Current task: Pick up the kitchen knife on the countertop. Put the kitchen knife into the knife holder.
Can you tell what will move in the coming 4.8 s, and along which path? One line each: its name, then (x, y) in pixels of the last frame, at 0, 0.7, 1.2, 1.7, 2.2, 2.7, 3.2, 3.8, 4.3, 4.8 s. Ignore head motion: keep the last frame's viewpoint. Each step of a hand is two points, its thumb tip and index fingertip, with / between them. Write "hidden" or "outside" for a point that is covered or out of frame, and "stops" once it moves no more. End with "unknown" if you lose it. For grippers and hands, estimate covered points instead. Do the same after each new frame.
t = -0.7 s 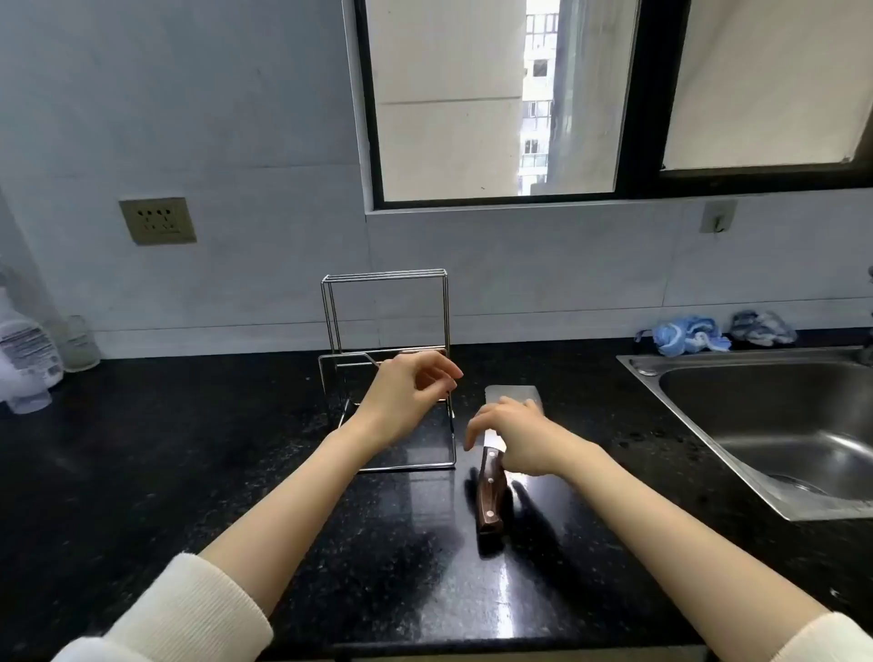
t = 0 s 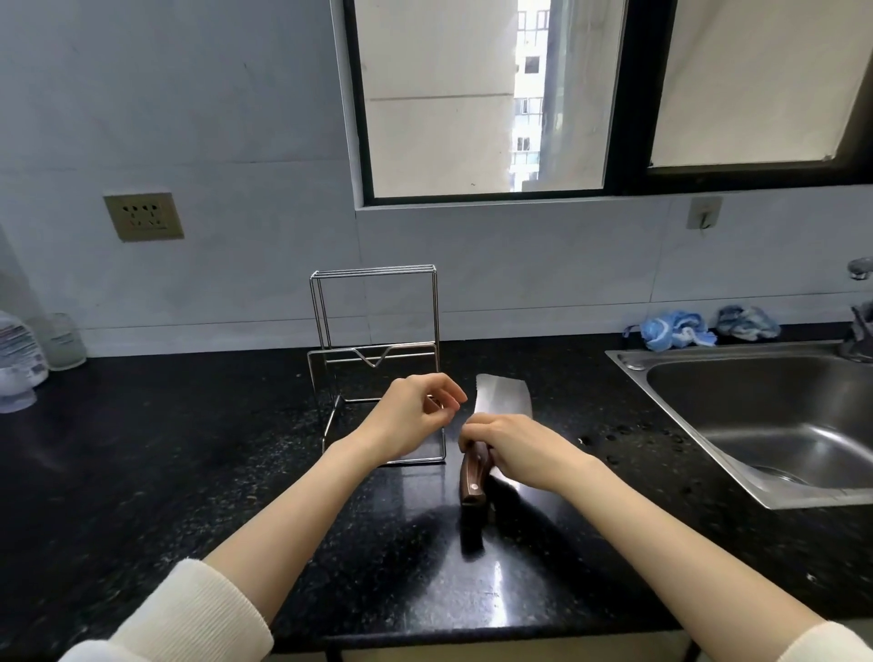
cleaver with brown wooden handle: (491, 430) (500, 373) (504, 318) (504, 270) (491, 220) (464, 232) (453, 215) (419, 225) (390, 287) (389, 289)
left hand: (449, 412)/(465, 405) (499, 392)/(506, 363) (514, 329)/(527, 296) (519, 280)/(525, 243) (435, 322)/(440, 317) (420, 344)/(423, 340) stops
right hand: (502, 444)/(467, 449) (497, 389)/(481, 373) (490, 312)/(484, 296) (514, 260)/(497, 261) (496, 215)/(517, 201) (481, 210)/(496, 205) (474, 182)/(483, 177) (432, 178)/(441, 182) (363, 247)/(384, 233) (364, 246)/(381, 237)

